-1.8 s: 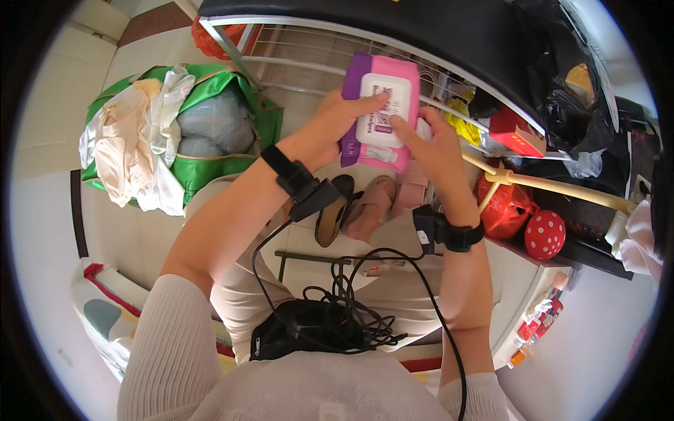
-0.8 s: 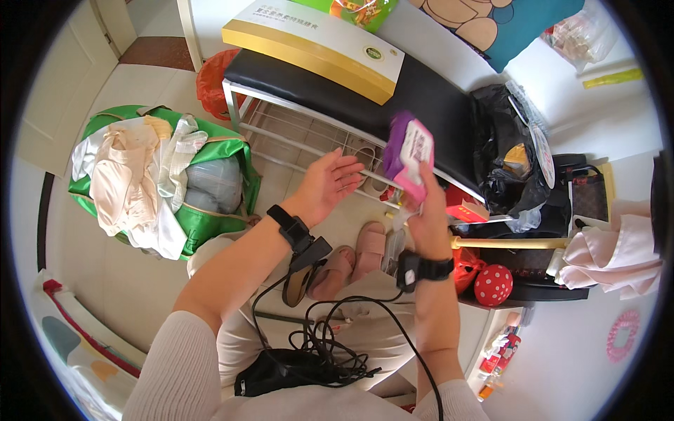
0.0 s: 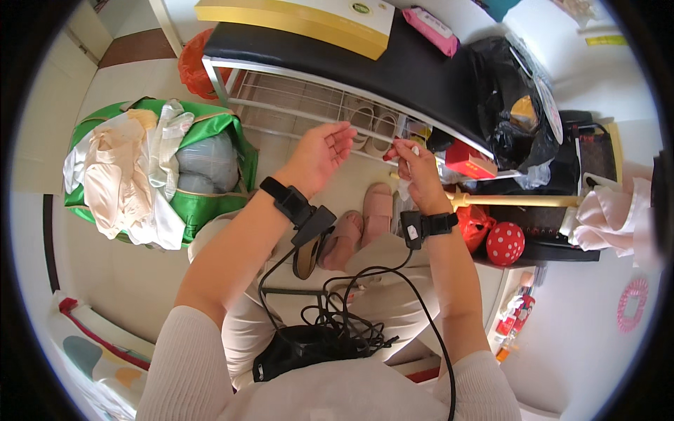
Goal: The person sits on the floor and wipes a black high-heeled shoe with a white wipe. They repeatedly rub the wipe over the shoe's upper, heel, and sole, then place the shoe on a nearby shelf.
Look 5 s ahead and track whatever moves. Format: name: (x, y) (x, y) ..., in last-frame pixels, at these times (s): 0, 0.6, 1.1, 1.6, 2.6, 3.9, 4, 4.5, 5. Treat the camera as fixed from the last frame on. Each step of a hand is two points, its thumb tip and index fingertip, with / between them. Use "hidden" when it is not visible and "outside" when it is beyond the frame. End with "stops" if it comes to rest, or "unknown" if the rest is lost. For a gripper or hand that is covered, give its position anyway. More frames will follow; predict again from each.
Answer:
white wipe: (409, 158) (423, 165) (434, 171) (377, 192) hidden (415, 170) (412, 171) (408, 180) (403, 180)
black high-heeled shoe: (439, 140) (435, 139) (409, 146) (336, 142) (353, 141) (363, 159) (366, 160) (350, 152) (352, 154)
left hand: (338, 125)/(349, 126) (335, 137)/(345, 136) (347, 132)/(356, 133) (326, 118)/(332, 114) (324, 106)/(364, 113) (333, 128)/(372, 141) (336, 130)/(374, 142) (382, 163)/(375, 140) (385, 156)/(382, 147)
right hand: (401, 144)/(395, 142) (429, 142)/(442, 138) (418, 165)/(425, 163) (355, 185)/(370, 182) (317, 246)/(321, 238) (425, 163)/(421, 152) (425, 164)/(421, 153) (416, 171)/(410, 152) (417, 164)/(410, 155)

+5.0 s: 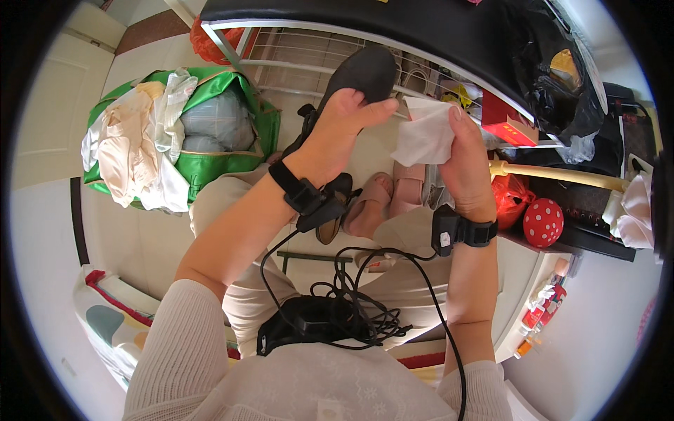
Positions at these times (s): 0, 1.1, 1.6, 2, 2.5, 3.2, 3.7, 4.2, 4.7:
white wipe: (424, 132) (423, 119) (420, 105) (424, 98) (408, 108) (408, 123) (394, 125) (368, 131) (427, 104)
black high-heeled shoe: (351, 95) (368, 104) (388, 134) (389, 134) (364, 133) (344, 147) (336, 152) (332, 157) (353, 130)
left hand: (395, 98)/(396, 91) (348, 70)/(392, 77) (373, 102)/(410, 117) (374, 100)/(411, 116) (392, 159)/(406, 143) (399, 181)/(398, 150) (405, 184)/(403, 160) (403, 190)/(410, 162) (395, 168)/(393, 130)
right hand: (440, 112)/(432, 102) (421, 119)/(428, 109) (417, 104)/(424, 93) (423, 113)/(416, 95) (416, 121)/(407, 105) (414, 130)/(403, 118) (403, 136)/(392, 126) (382, 141)/(373, 135) (427, 109)/(426, 98)

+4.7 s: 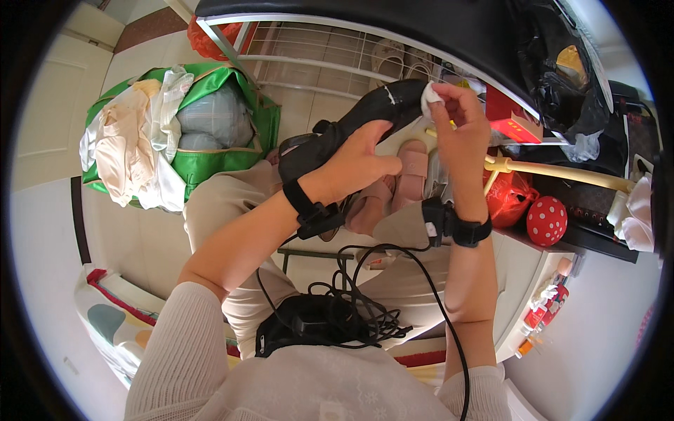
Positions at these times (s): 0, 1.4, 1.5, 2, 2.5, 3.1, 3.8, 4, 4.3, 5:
white wipe: (430, 99) (416, 98) (405, 94) (393, 94) (369, 123) (364, 134) (392, 116) (448, 93) (462, 97) (407, 142)
black high-heeled shoe: (353, 126) (369, 97) (366, 100) (355, 92) (349, 107) (351, 118) (366, 106) (388, 114) (360, 120) (380, 121)
left hand: (396, 166)/(395, 126) (329, 52)/(398, 69) (322, 52)/(394, 66) (303, 43)/(379, 50) (288, 45)/(357, 43) (287, 48)/(355, 46) (300, 53)/(367, 58) (343, 75)/(401, 95) (402, 114)/(407, 118) (401, 207)/(387, 161)
right hand: (430, 104)/(428, 93) (416, 109)/(417, 100) (408, 107)/(409, 95) (398, 107)/(397, 95) (376, 130)/(373, 118) (381, 134)/(376, 122) (403, 122)/(401, 107) (451, 99)/(456, 86) (463, 102)/(466, 90) (414, 138)/(407, 129)

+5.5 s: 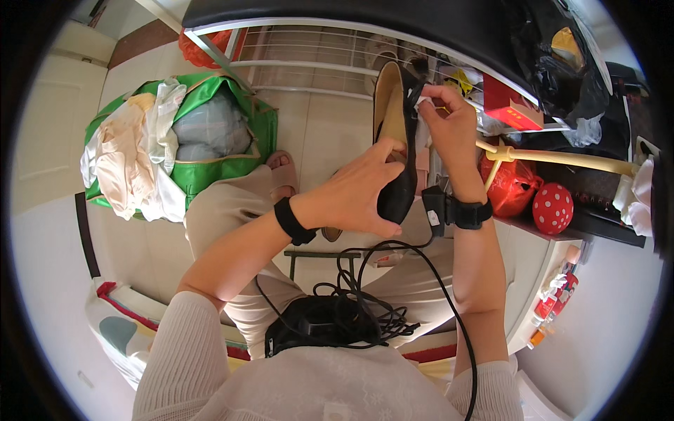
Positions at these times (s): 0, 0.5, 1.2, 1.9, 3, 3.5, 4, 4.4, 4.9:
white wipe: (425, 108) (451, 132) (405, 160) hidden (377, 110) (369, 124) (388, 127) (389, 134) (410, 125)
black high-heeled shoe: (397, 137) (378, 101) (367, 92) (378, 108) (363, 121) (366, 168) (395, 160) (378, 149) (386, 143)
left hand: (394, 227)/(396, 180) (390, 192)/(382, 147) (396, 181)/(390, 142) (350, 96)/(371, 104) (372, 127)/(375, 99) (380, 149)/(391, 112) (406, 176)/(392, 162) (394, 169)/(383, 146) (399, 168)/(385, 131)
right hand: (421, 105)/(417, 94) (448, 108)/(445, 78) (399, 130)/(388, 122) (380, 159)/(376, 152) (394, 121)/(384, 108) (395, 123)/(378, 111) (401, 127)/(388, 116) (398, 131)/(390, 121) (409, 130)/(402, 118)

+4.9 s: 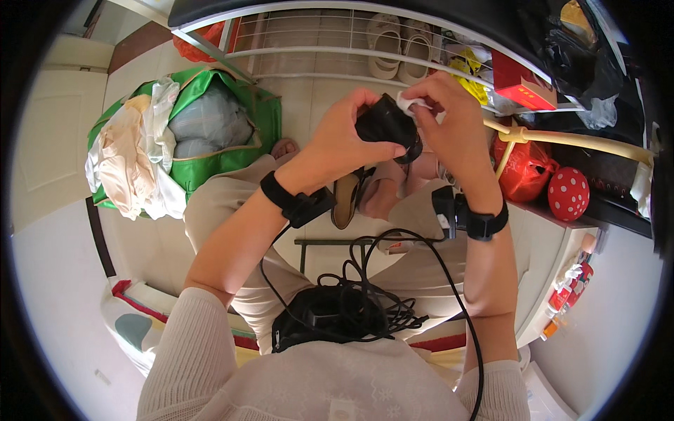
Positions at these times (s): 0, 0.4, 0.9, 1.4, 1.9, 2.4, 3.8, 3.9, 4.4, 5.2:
white wipe: (413, 105) (405, 106) (407, 103) (448, 90) (418, 107) (398, 130) (434, 130) (438, 128) (428, 130) (409, 130)
black high-heeled shoe: (388, 126) (388, 124) (411, 132) (411, 120) (417, 119) (399, 120) (418, 154) (420, 156) (447, 145) (397, 100)
left hand: (403, 153)/(387, 113) (399, 152)/(377, 110) (396, 152)/(378, 108) (395, 143)/(375, 99) (395, 142)/(373, 97) (354, 91)/(372, 100) (356, 132)/(343, 115) (359, 133)/(346, 116) (397, 164)/(390, 142) (363, 153)/(375, 137)
right hand: (412, 111)/(404, 98) (404, 108)/(395, 96) (402, 100)/(395, 91) (450, 82)/(447, 65) (423, 110)/(410, 96) (406, 138)/(396, 122) (418, 133)/(409, 130) (419, 138)/(413, 132) (417, 135)/(415, 125) (406, 135)/(400, 126)

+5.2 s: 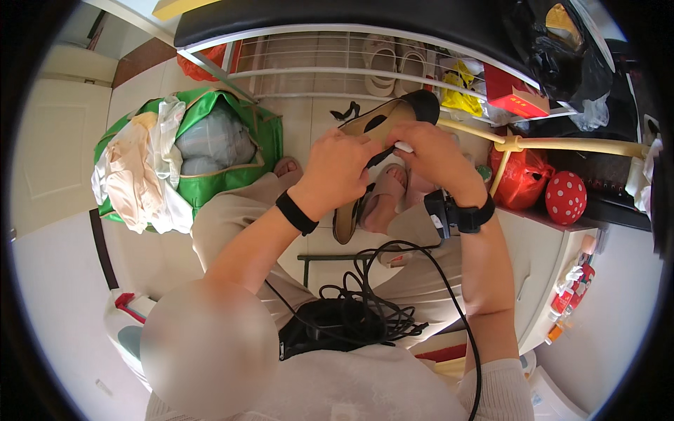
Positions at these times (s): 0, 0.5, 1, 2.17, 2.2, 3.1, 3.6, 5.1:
white wipe: (403, 146) (394, 87) (387, 76) hidden hidden (433, 206) (427, 222) (422, 136)
black high-heeled shoe: (384, 122) (330, 63) (356, 52) (365, 63) (365, 63) hidden hidden hidden
black high-heeled shoe: (347, 216) (347, 216) hidden (345, 189) (346, 186) (383, 140) (369, 120) (373, 63)
left hand: (361, 170)/(371, 154) (362, 161)/(368, 127) (358, 194)/(362, 179) (333, 105)/(342, 90) (334, 101)/(343, 87) (231, 194)/(253, 168) (235, 214)/(258, 188) (350, 179)/(355, 129)
right hand: (401, 151)/(395, 143) (385, 85)/(384, 76) (386, 71)/(382, 59) (347, 207)/(354, 213) (348, 201)/(355, 208) (407, 193)/(417, 188) (399, 201)/(406, 187) (398, 112)/(411, 112)

